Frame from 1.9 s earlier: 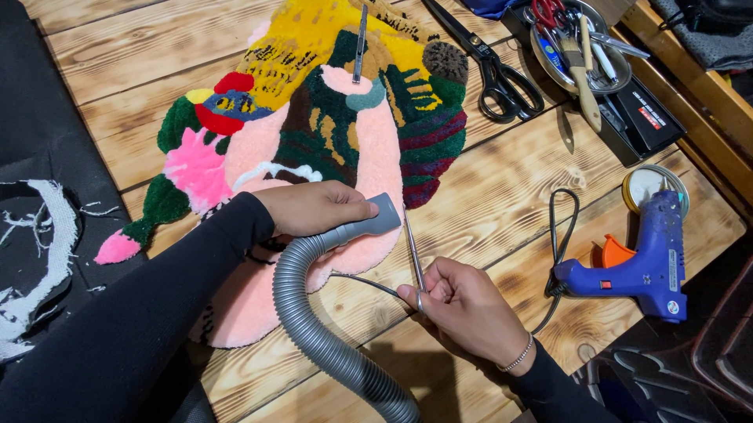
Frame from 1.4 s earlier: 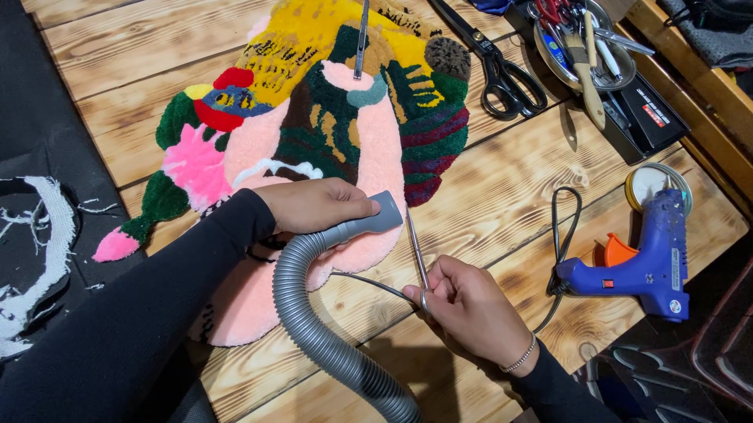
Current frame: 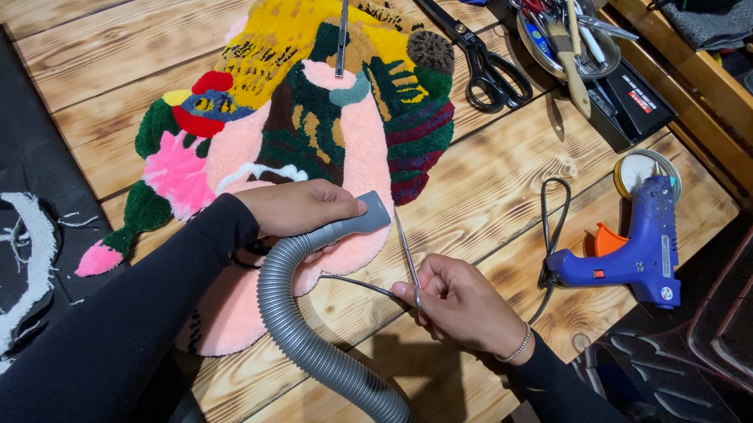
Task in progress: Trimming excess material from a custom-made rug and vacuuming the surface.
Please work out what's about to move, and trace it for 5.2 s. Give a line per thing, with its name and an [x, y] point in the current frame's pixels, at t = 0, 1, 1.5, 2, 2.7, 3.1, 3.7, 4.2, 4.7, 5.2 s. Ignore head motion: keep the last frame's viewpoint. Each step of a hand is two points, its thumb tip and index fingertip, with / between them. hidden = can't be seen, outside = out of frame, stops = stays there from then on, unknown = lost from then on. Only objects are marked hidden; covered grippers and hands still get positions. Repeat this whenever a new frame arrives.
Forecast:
gray ribbed vacuum hose with nozzle: [275, 294] [277, 293] [292, 288] [275, 289] [274, 289] [274, 289] [274, 290] [274, 289] [302, 278] [298, 275]
slim silver scissors: [408, 261] [419, 259] [412, 259] [408, 257] [407, 258] [407, 257] [405, 259] [407, 250] [422, 246] [423, 248]
left hand: [365, 208]/[342, 241] [366, 204]/[344, 238] [371, 197]/[357, 228] [364, 202]/[343, 237] [364, 201]/[344, 235] [365, 202]/[345, 236] [364, 200]/[345, 236] [364, 201]/[350, 235] [375, 180]/[354, 207] [363, 172]/[341, 194]
right hand: [397, 284]/[422, 299] [409, 285]/[433, 297] [404, 288]/[428, 299] [397, 287]/[429, 298] [395, 294]/[432, 301] [394, 288]/[428, 297] [394, 296]/[431, 300] [396, 287]/[428, 291] [412, 284]/[439, 291] [417, 285]/[443, 290]

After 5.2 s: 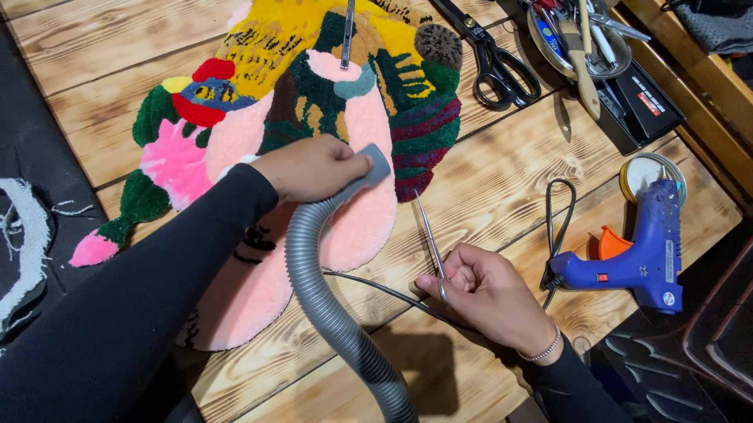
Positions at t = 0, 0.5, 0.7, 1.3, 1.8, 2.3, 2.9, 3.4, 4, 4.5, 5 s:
gray ribbed vacuum hose with nozzle: [304, 268] [300, 284] [285, 286] [264, 277] [252, 263] [250, 255] [251, 255] [251, 255] [278, 272] [255, 326] [212, 422]
slim silver scissors: [432, 246] [446, 247] [448, 252] [407, 280] [395, 282] [390, 272] [389, 271] [406, 269] [470, 226] [445, 232] [386, 201]
left hand: [374, 165]/[350, 188] [382, 188]/[349, 211] [378, 197]/[346, 219] [380, 215]/[352, 236] [376, 212]/[339, 231] [375, 206]/[336, 229] [376, 206]/[337, 227] [375, 205]/[336, 226] [382, 195]/[346, 224] [327, 196]/[310, 207] [260, 338]/[224, 290]
right hand: [425, 283]/[451, 289] [437, 285]/[460, 289] [439, 283]/[458, 293] [389, 317]/[404, 325] [374, 311]/[388, 324] [368, 299]/[381, 314] [365, 295]/[378, 310] [392, 287]/[394, 312] [465, 263]/[467, 262] [490, 252]/[476, 213] [421, 226]/[407, 171]

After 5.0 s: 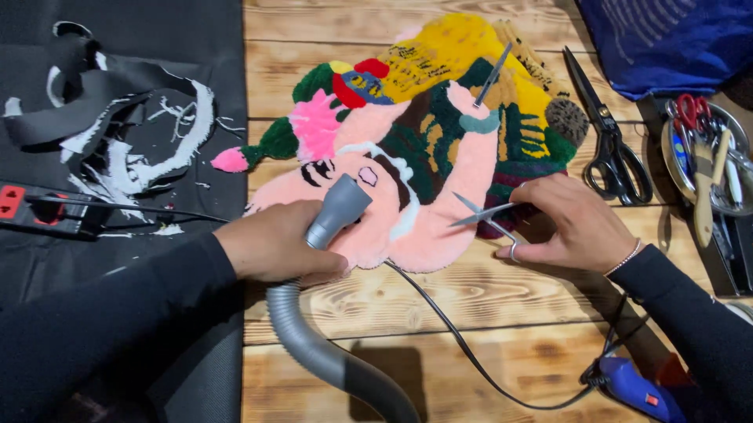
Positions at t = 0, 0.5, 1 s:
gray ribbed vacuum hose with nozzle: [285, 315] [295, 297] [279, 286]
left hand: [345, 271]/[330, 226] [318, 233]/[313, 208] [289, 228]/[286, 218]

